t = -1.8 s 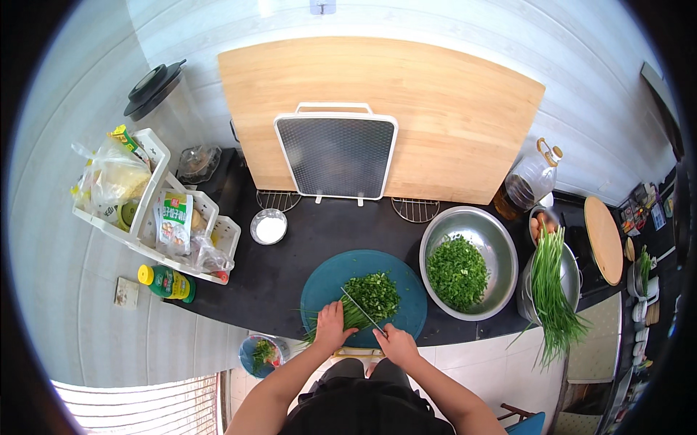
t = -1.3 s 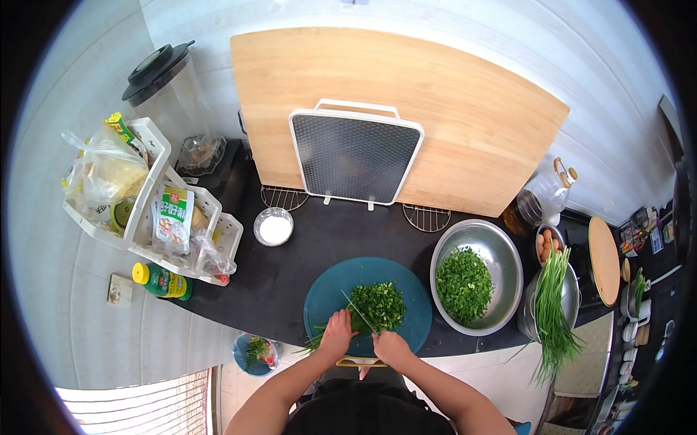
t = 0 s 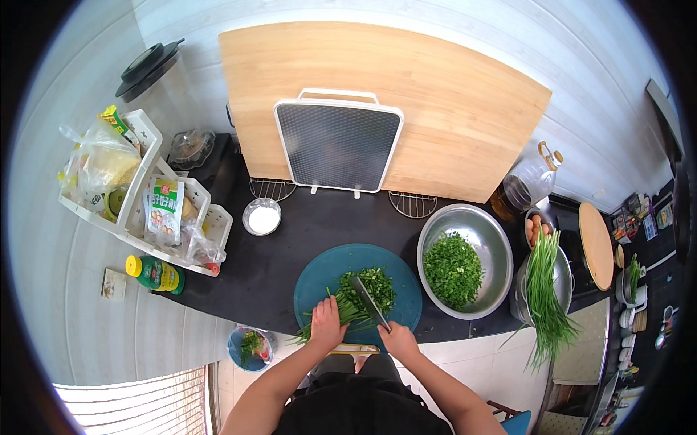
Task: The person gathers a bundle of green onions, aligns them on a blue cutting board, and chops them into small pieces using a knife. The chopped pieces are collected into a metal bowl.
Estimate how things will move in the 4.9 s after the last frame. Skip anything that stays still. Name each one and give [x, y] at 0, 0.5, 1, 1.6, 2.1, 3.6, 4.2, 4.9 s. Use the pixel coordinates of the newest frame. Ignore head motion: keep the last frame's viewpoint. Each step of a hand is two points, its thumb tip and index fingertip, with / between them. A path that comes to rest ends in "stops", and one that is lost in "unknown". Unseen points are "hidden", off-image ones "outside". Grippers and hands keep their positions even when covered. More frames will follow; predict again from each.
steel cleaver: [369, 301] [354, 303] [369, 295] [377, 297] [380, 301] stops
left hand: [347, 324]/[332, 296] [343, 325]/[334, 299] [350, 321]/[337, 291] [346, 317]/[347, 314] [356, 330]/[353, 328] [354, 327]/[357, 322] [356, 328]/[362, 317] [345, 315]/[345, 298]

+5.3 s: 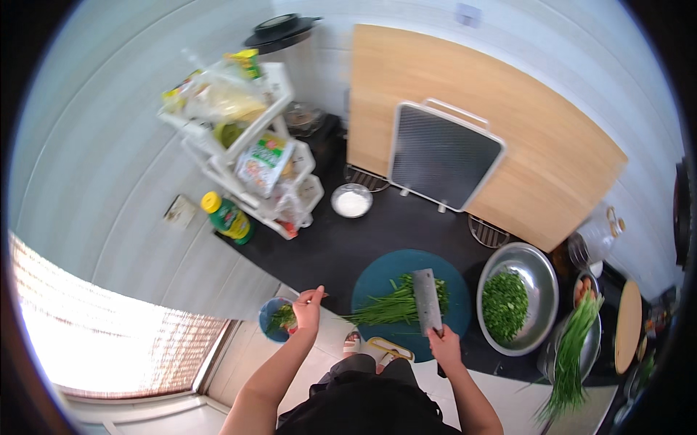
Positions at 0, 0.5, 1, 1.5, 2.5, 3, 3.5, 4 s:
steel cleaver: [427, 301] [421, 291] [435, 293] [438, 308] [415, 306] [407, 299] [401, 283] [396, 274]
left hand: [319, 290]/[322, 294] [264, 324]/[262, 322] [294, 298]/[290, 295] [394, 314]/[400, 307] [396, 321]/[393, 292] [393, 320]/[394, 296] stops
right hand: [430, 330]/[433, 337] [427, 321]/[431, 327] [436, 323]/[438, 326] [439, 340]/[441, 346] [421, 332]/[424, 334] [412, 322]/[416, 332] [408, 307]/[412, 315] [405, 299]/[409, 308]

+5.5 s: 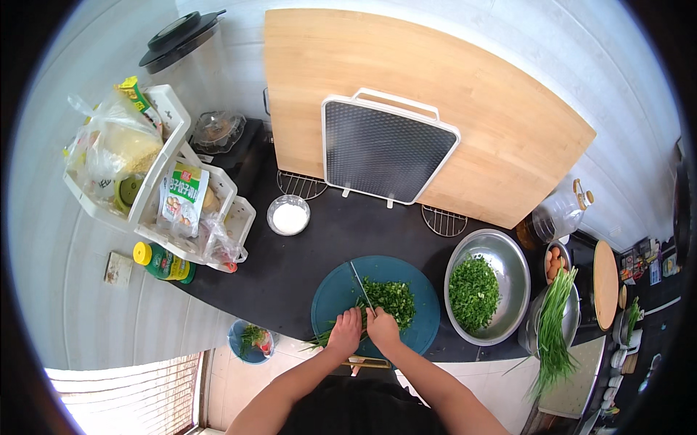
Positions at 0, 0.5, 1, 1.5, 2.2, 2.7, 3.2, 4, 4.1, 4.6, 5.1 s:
steel cleaver: [362, 286] [375, 310] [357, 304] [365, 286] [365, 313] [350, 303] [352, 298] [398, 308] [392, 313] [401, 311] [385, 312]
left hand: [360, 329]/[356, 308] [358, 323]/[353, 307] [357, 324]/[354, 310] [363, 327]/[353, 308] [360, 332]/[349, 311] [358, 332]/[350, 312] [356, 329]/[351, 310] [371, 335]/[357, 304] [369, 334]/[357, 303] [374, 334]/[376, 326] [367, 330]/[360, 304]
right hand: [367, 309]/[374, 317] [387, 335]/[395, 343] [371, 329]/[378, 335] [373, 313]/[379, 318] [376, 337]/[383, 343] [365, 328]/[371, 331] [363, 320]/[369, 327] [407, 334]/[413, 339] [404, 337]/[411, 342] [412, 338]/[418, 345] [397, 336]/[403, 342]

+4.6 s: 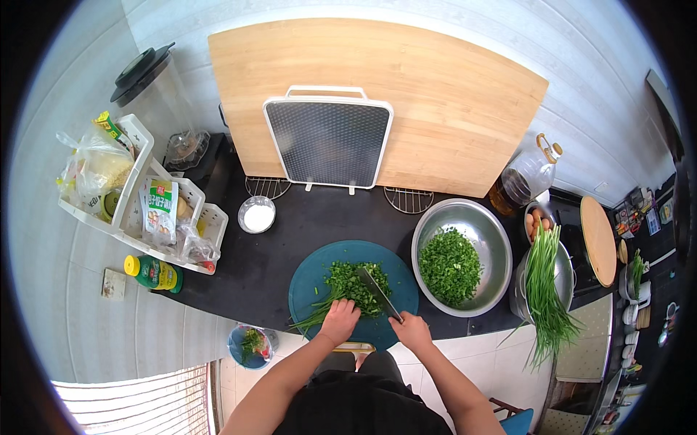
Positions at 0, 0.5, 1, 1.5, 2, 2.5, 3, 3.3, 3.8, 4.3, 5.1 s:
steel cleaver: [377, 293] [362, 296] [372, 294] [367, 293] [372, 291] [378, 291] [381, 295] [385, 298] [387, 298] [382, 296] [370, 294]
left hand: [354, 319]/[355, 311] [348, 317]/[336, 292] [346, 314]/[338, 291] [344, 314]/[337, 291] [351, 305]/[341, 287] [338, 294]/[337, 294] [349, 298]/[350, 295] [353, 289]/[353, 286] [357, 287]/[356, 284] [344, 285]/[344, 285] [287, 291]/[298, 298]
right hand: [391, 318]/[400, 326] [376, 319]/[385, 324] [383, 317]/[391, 324] [379, 316]/[387, 322] [383, 318]/[391, 325] [388, 320]/[396, 328] [391, 324]/[398, 331] [394, 327]/[401, 334] [394, 327]/[402, 334] [392, 324]/[401, 332] [385, 321]/[394, 326]

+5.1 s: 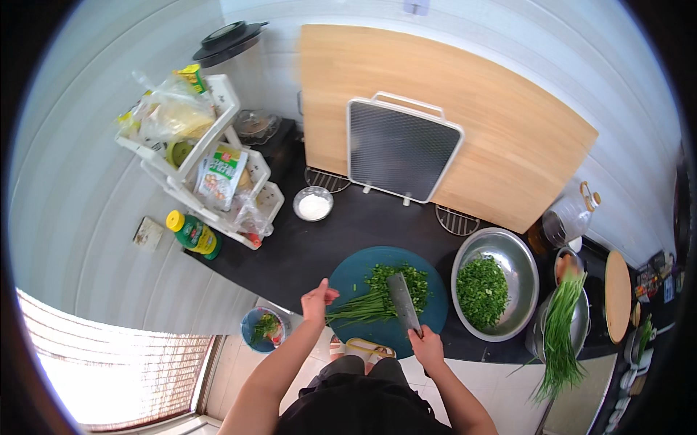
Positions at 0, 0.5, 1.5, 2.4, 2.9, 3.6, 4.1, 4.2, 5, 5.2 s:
steel cleaver: [404, 302] [391, 286] [415, 299] [391, 310] [380, 304] [375, 295] [388, 283] [386, 292] [359, 289] [373, 278]
left hand: [326, 281]/[334, 291] [250, 329]/[259, 329] [359, 313]/[355, 291] [369, 318]/[366, 296] [366, 317]/[366, 304] [367, 320]/[366, 314] [371, 316]/[369, 301] [371, 315]/[369, 300] [366, 318]/[371, 311] [368, 313]/[369, 306]
right hand: [412, 331]/[418, 337] [404, 314]/[410, 319] [419, 329]/[425, 336] [401, 336]/[406, 337] [390, 330]/[396, 335] [386, 319]/[390, 321] [394, 310]/[400, 318] [393, 317]/[399, 325] [376, 310]/[381, 317] [381, 302]/[387, 311]

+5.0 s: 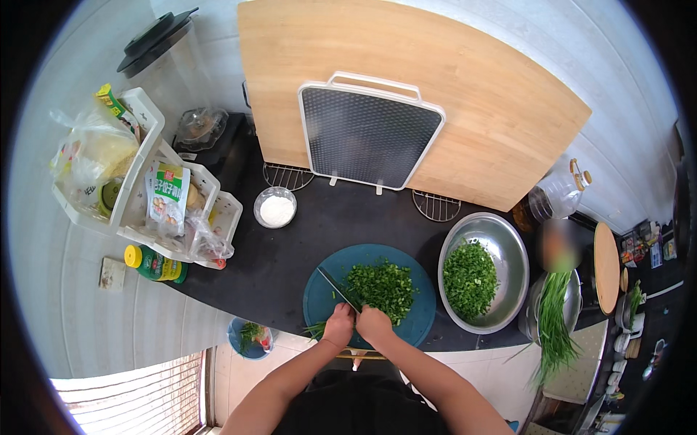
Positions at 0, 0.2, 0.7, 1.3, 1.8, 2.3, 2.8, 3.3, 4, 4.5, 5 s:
steel cleaver: [339, 290] [352, 278] [360, 305] [342, 278] [395, 288] [404, 299] [403, 297] [411, 299] [403, 297] [402, 297] [390, 300]
left hand: [351, 319]/[355, 311] [352, 314]/[353, 307] [352, 312]/[350, 309] [352, 314]/[352, 312] [367, 325]/[370, 313] [374, 322]/[373, 317] [351, 314]/[349, 312] [377, 318]/[380, 315] [338, 312]/[341, 302] [367, 340]/[368, 337] [351, 321]/[349, 307]
right hand: [360, 311]/[367, 316] [364, 303]/[372, 311] [374, 327]/[384, 335] [356, 306]/[363, 312] [402, 316]/[406, 324] [409, 327]/[414, 334] [408, 327]/[413, 332] [416, 330]/[419, 332] [410, 327]/[415, 331] [409, 329]/[413, 332] [400, 330]/[409, 336]

